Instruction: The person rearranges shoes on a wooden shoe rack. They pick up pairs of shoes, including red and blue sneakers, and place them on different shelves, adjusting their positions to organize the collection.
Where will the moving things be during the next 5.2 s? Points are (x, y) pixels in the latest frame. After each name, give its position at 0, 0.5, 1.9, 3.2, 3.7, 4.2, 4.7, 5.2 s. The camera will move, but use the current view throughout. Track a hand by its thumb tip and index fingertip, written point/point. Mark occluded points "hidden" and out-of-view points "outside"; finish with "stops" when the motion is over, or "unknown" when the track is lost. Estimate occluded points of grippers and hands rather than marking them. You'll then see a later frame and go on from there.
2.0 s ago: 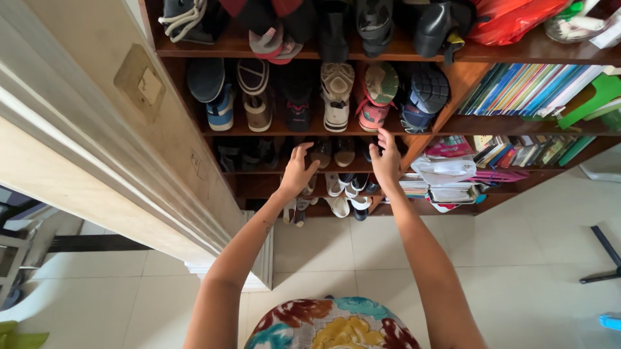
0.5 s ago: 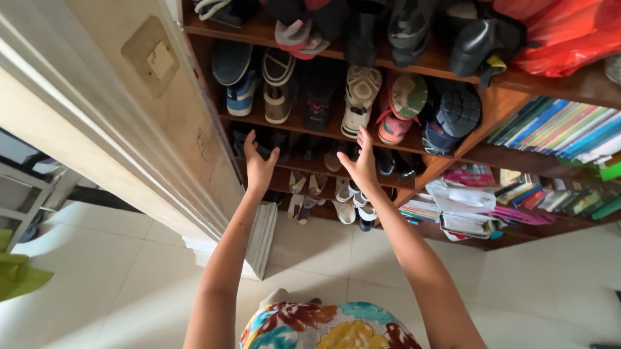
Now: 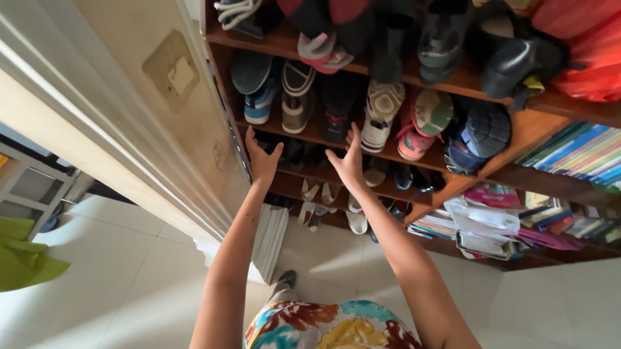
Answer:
blue and white sneaker: (259, 104) (259, 104) (251, 130) (302, 234) (373, 154) outside (431, 3) (419, 20)
blue and white sneaker: (250, 73) (250, 73) (247, 98) (359, 178) (552, 116) (531, 10) (510, 18) (507, 32)
left hand: (282, 142)/(247, 126) (273, 113)/(234, 105) (262, 132)/(241, 122) (289, 256)/(273, 220) (345, 204)/(303, 143) outside (449, 5)/outside (412, 38)/outside
right hand: (327, 148)/(356, 120) (293, 126)/(318, 100) (251, 105)/(265, 100) (405, 200)/(395, 182) (611, 199)/(606, 152) (522, 34)/(546, 10) (485, 48)/(497, 16) (480, 65)/(499, 27)

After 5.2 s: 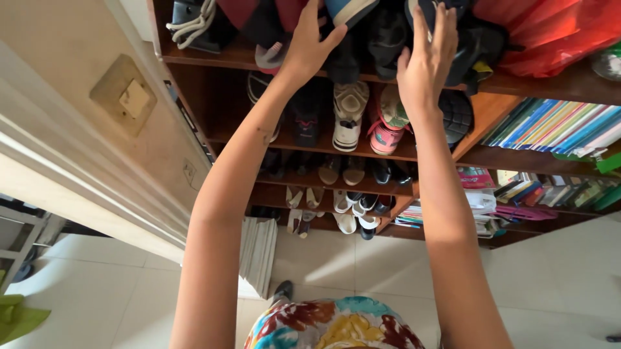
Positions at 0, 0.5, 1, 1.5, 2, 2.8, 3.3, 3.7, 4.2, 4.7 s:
blue and white sneaker: (434, 14) (434, 32) stops
pair of brown sneakers: (261, 97) (261, 97) (261, 97) (254, 112) (255, 115) (225, 117) (219, 117) (217, 116) (224, 121) (224, 121)
left hand: (344, 26)/outside (237, 109)/(245, 103) (261, 138)/(237, 127) (271, 130)/(238, 123) (272, 130)/(245, 125) (241, 131)/(214, 131) (235, 131)/(205, 128) (230, 130)/(199, 128) (236, 153)/(203, 145) (311, 174)/(299, 157)
right hand: (411, 46)/(417, 8) (316, 138)/(325, 124) (259, 138)/(278, 113) (239, 110)/(271, 82) (242, 115)/(267, 88) (207, 119)/(230, 93) (200, 122)/(222, 93) (199, 119)/(219, 89) (219, 129)/(236, 99) (328, 135)/(351, 116)

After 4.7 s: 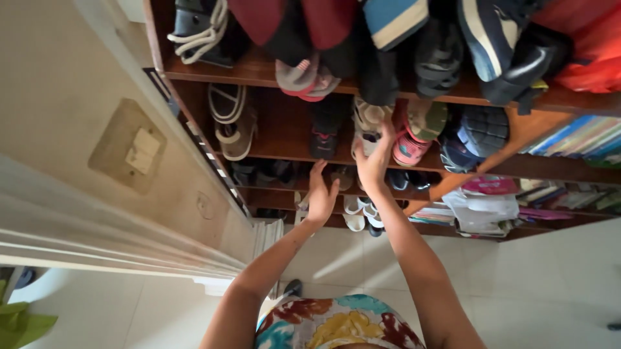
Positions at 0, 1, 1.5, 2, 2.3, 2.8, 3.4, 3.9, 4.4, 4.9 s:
pair of white sneakers: (370, 124) (374, 122) (377, 121) (378, 123) (377, 124) (377, 126) (379, 126) (379, 126) (380, 125) (382, 130)
left hand: (336, 178)/(324, 160) (381, 112)/(354, 95) (382, 105)/(354, 93) (381, 109)/(359, 98) (380, 109)/(358, 100) (381, 115)/(359, 104) (384, 121)/(359, 108) (384, 117)/(362, 102) (384, 113)/(360, 102) (388, 123)/(366, 108)
right hand: (358, 137)/(386, 118) (351, 147)/(389, 126) (354, 140)/(393, 125) (356, 142)/(394, 125) (359, 143)/(392, 125) (361, 153)/(389, 130) (358, 157)/(390, 140) (360, 155)/(389, 136) (362, 151)/(391, 130) (363, 159)/(393, 141)

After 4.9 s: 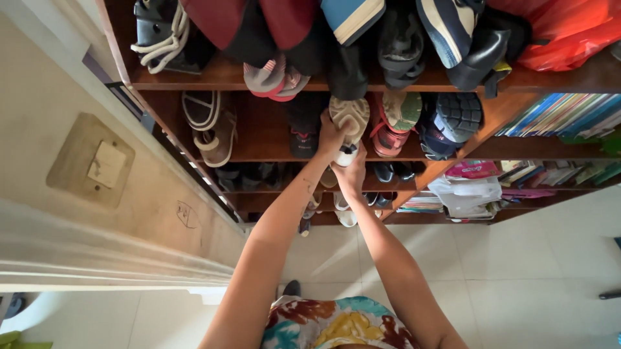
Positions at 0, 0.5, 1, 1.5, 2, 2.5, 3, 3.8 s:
pair of white sneakers: (348, 128) (347, 142) (349, 165) (291, 183) (252, 172) (244, 147) (241, 126) (239, 117)
left hand: (354, 120)/(331, 107) (353, 146)/(326, 120) (357, 190)/(324, 146) (307, 227)/(259, 185) (260, 198)/(219, 169) (249, 154)/(220, 135) (245, 123)/(217, 106) (244, 104)/(222, 88)
right hand: (331, 160)/(359, 138) (328, 185)/(359, 164) (327, 220)/(360, 199) (290, 250)/(317, 223) (259, 233)/(279, 204) (243, 200)/(267, 171) (228, 163)/(255, 134) (230, 150)/(254, 119)

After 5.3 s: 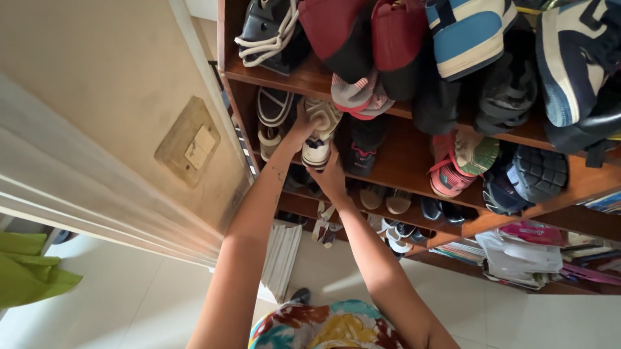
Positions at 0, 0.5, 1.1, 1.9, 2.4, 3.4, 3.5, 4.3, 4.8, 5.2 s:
left hand: (329, 119)/(307, 97) (332, 116)/(311, 91) (334, 115)/(309, 92) (290, 155)/(263, 149) (282, 150)/(258, 140) (293, 163)/(263, 152) (296, 162)/(265, 151) (299, 163)/(265, 149) (328, 188)/(305, 166) (385, 209)/(375, 179)
right hand: (306, 164)/(332, 139) (308, 160)/(335, 135) (310, 164)/(337, 134) (310, 160)/(338, 130) (312, 160)/(338, 132) (312, 161)/(337, 133) (312, 162)/(337, 133) (313, 160)/(339, 133) (329, 185)/(342, 162) (392, 198)/(416, 182)

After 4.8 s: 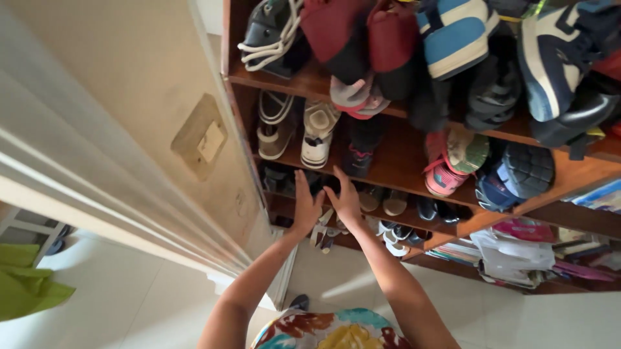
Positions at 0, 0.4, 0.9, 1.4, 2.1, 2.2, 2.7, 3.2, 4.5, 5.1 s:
pair of pink sneakers with green soles: (454, 162) (454, 162) (454, 162) (454, 162) (452, 164) (452, 164) (448, 162) (435, 154) (422, 151) (419, 149)
left hand: (322, 189)/(300, 169) (379, 207)/(367, 178) (400, 210)/(394, 180) (422, 196)/(405, 166) (456, 181)/(435, 154) (453, 183)/(435, 156) (450, 181)/(433, 159) (432, 180)/(417, 155) (373, 201)/(393, 179) (377, 200)/(396, 183)
right hand: (324, 186)/(335, 164) (385, 196)/(407, 180) (434, 209)/(462, 199) (434, 192)/(492, 181) (429, 183)/(476, 168) (430, 182)/(470, 169) (427, 183)/(460, 170) (414, 179)/(444, 166) (396, 170)/(434, 154) (395, 168)/(430, 152)

